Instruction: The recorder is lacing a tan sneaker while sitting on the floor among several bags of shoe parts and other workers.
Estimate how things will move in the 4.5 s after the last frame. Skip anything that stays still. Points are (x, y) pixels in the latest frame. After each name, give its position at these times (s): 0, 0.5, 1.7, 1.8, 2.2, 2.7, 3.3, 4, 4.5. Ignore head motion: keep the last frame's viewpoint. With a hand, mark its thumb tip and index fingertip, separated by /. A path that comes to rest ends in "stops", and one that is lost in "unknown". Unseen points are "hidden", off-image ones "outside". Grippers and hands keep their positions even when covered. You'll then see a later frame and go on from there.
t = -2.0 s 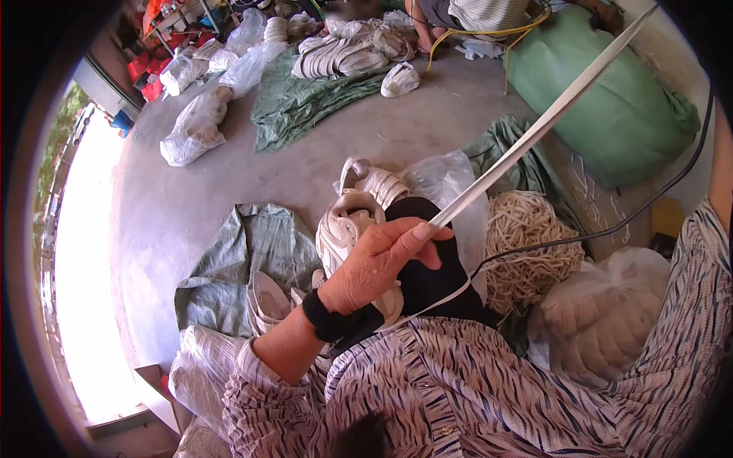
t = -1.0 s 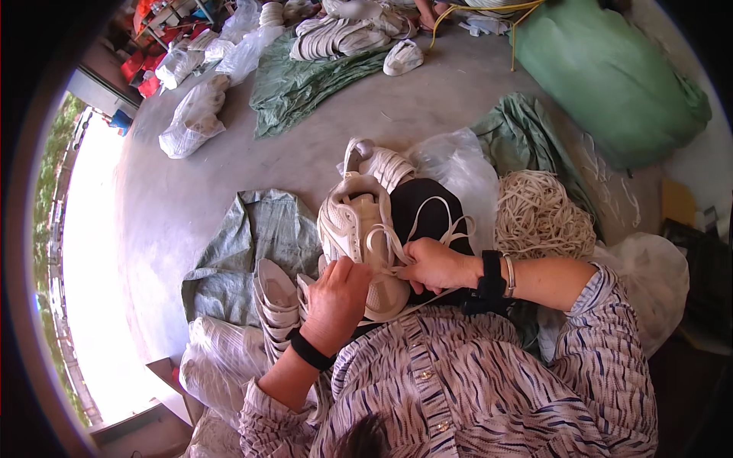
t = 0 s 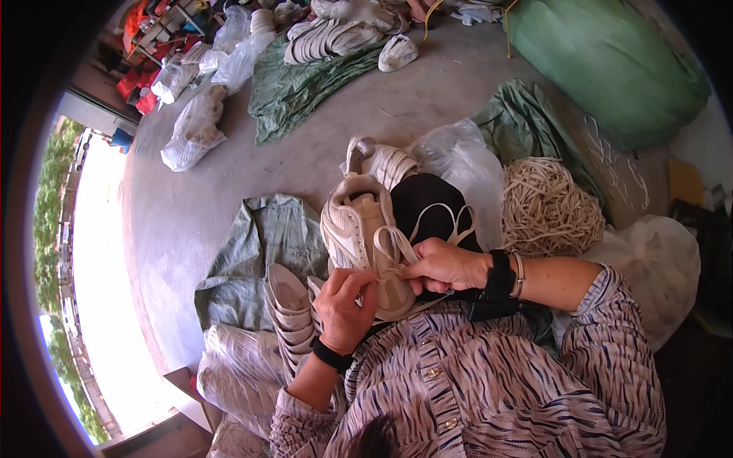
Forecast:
flat cream shoelace: (399, 252) (402, 254) (398, 258) (399, 261) (401, 254) (352, 238) (374, 216) (347, 226) (395, 231)
left hand: (370, 283)/(369, 277) (378, 282)/(374, 275) (389, 276)/(384, 269) (389, 277)/(384, 269) (394, 278)/(385, 274) (393, 288)/(393, 276) (376, 278)/(376, 267) (388, 292)/(363, 263) (383, 292)/(361, 261)
right hand: (399, 270)/(403, 277) (403, 275)/(404, 280) (404, 277)/(407, 269) (408, 278)/(416, 271) (412, 266)/(419, 262) (294, 192)/(314, 208) (385, 225)/(402, 222) (296, 149)/(309, 171) (409, 179)/(432, 172)

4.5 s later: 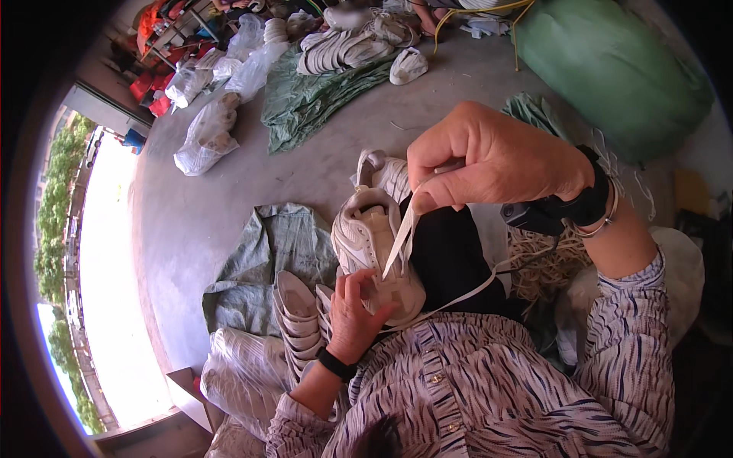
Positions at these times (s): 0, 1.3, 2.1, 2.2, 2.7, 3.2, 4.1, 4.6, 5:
flat cream shoelace: (401, 243) (395, 259) (397, 281) (388, 288) (386, 283) (395, 281) (389, 278) (389, 281) (395, 280)
left hand: (390, 303)/(369, 272) (343, 250)/(358, 253) (175, 322)/(178, 320) (164, 354)/(168, 355) (198, 317)/(204, 312) (362, 281)/(365, 283) (368, 277)/(368, 287) (379, 270)/(391, 256) (382, 251)/(392, 238)
right hand: (415, 194)/(437, 188) (467, 271)/(457, 251) (581, 214)/(575, 209) (598, 208)/(588, 200) (595, 188)/(598, 179) (416, 266)/(420, 262) (411, 262)/(408, 262) (405, 272)/(397, 263) (405, 267)/(408, 258)

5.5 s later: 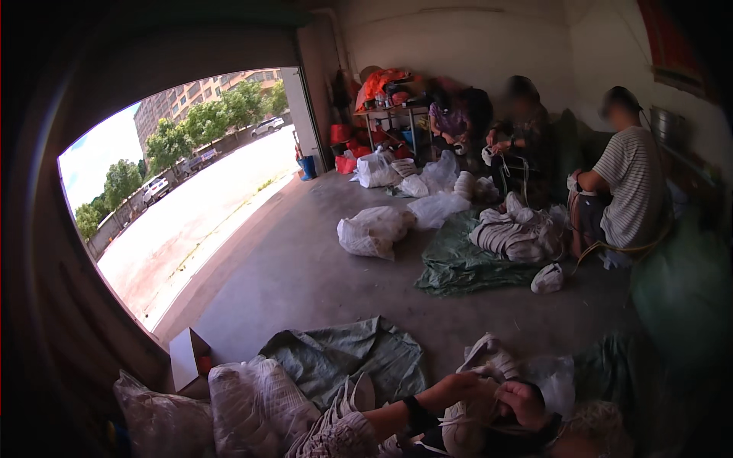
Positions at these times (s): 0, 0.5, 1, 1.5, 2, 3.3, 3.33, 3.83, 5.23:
flat cream shoelace: (470, 419) (472, 421) (476, 416) (491, 420) (482, 418) (471, 417) (470, 417) (459, 412) (453, 411)
left hand: (478, 389)/(479, 391) (484, 397)/(491, 387) (342, 337)/(350, 339) (465, 422)/(478, 415) (462, 407)/(465, 404) (389, 345)/(389, 350) (377, 340)/(376, 347) (344, 323)/(344, 328) (294, 293)/(296, 298)
right hand: (498, 395)/(495, 395) (493, 397)/(486, 407) (646, 368)/(642, 371) (522, 400)/(517, 405) (501, 406)/(502, 403) (500, 427)/(501, 425) (498, 428)/(499, 425) (489, 433)/(489, 428) (489, 438)/(496, 438)

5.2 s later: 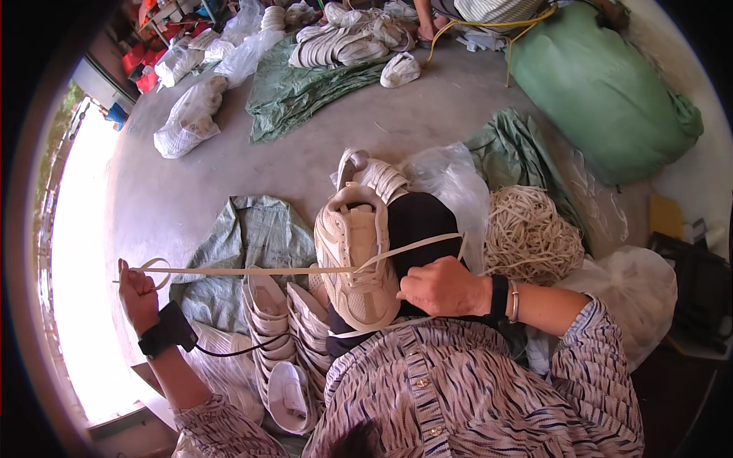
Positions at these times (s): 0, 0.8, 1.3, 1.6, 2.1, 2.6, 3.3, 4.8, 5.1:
flat cream shoelace: (344, 270) (370, 269) (375, 268) (377, 269) (377, 269) (364, 278) (369, 270) (383, 260) (382, 262)
left hand: (126, 259)/(130, 261) (306, 269)/(315, 262) (349, 275)/(346, 282) (349, 268)/(349, 275) (351, 268)/(347, 276) (350, 262)/(363, 243) (353, 244)/(350, 250) (354, 290)/(354, 274) (356, 273)/(351, 267)
right hand: (409, 285)/(418, 282) (483, 225)/(476, 228) (409, 246)/(404, 232) (413, 257)/(411, 253) (401, 260)/(407, 260) (394, 255)/(386, 249) (380, 249)/(382, 245) (469, 185)/(462, 192) (400, 228)/(401, 235)

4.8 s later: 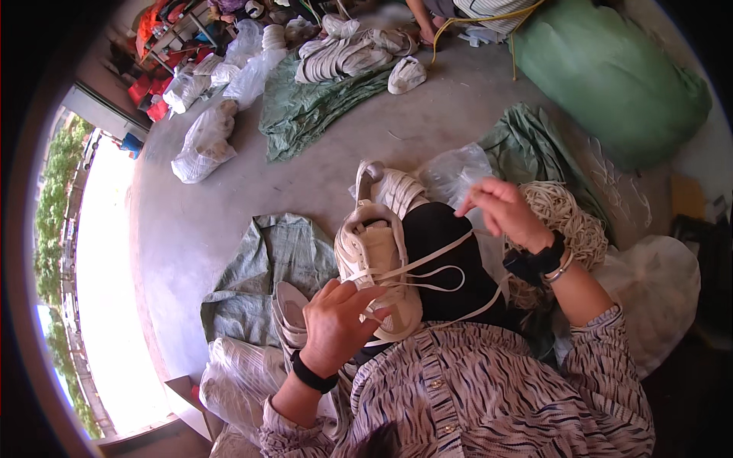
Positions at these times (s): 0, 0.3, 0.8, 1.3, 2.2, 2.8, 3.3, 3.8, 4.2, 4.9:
left hand: (373, 304)/(371, 290) (374, 288)/(369, 283) (370, 279)/(363, 281) (338, 272)/(338, 276) (234, 299)/(240, 305) (354, 279)/(360, 281) (363, 281)/(366, 287) (365, 275)/(363, 281) (374, 269)/(374, 252) (371, 250)/(360, 256)
right hand: (479, 193)/(473, 200) (414, 242)/(416, 247) (467, 213)/(468, 216) (432, 282)/(431, 289) (478, 264)/(479, 273) (415, 272)/(421, 273) (414, 272)/(423, 271) (414, 271)/(420, 269) (408, 260)/(408, 254) (399, 264)/(397, 260)

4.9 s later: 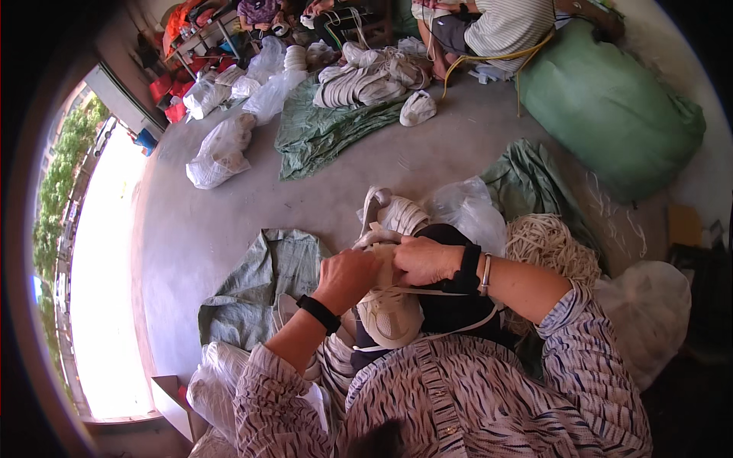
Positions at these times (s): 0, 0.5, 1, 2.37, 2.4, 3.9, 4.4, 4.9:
left hand: (375, 266)/(364, 272) (375, 273)/(372, 268) (370, 287)/(368, 285) (371, 289)/(366, 285) (372, 289)/(367, 285) (390, 297)/(392, 293) (368, 283)/(367, 277) (371, 284)/(368, 275)
right hand: (400, 281)/(397, 278) (393, 269)/(393, 263) (400, 262)/(397, 254) (397, 254)/(395, 250) (397, 254)/(395, 250) (399, 272)/(397, 266) (395, 280)/(393, 270) (390, 277)/(391, 270)

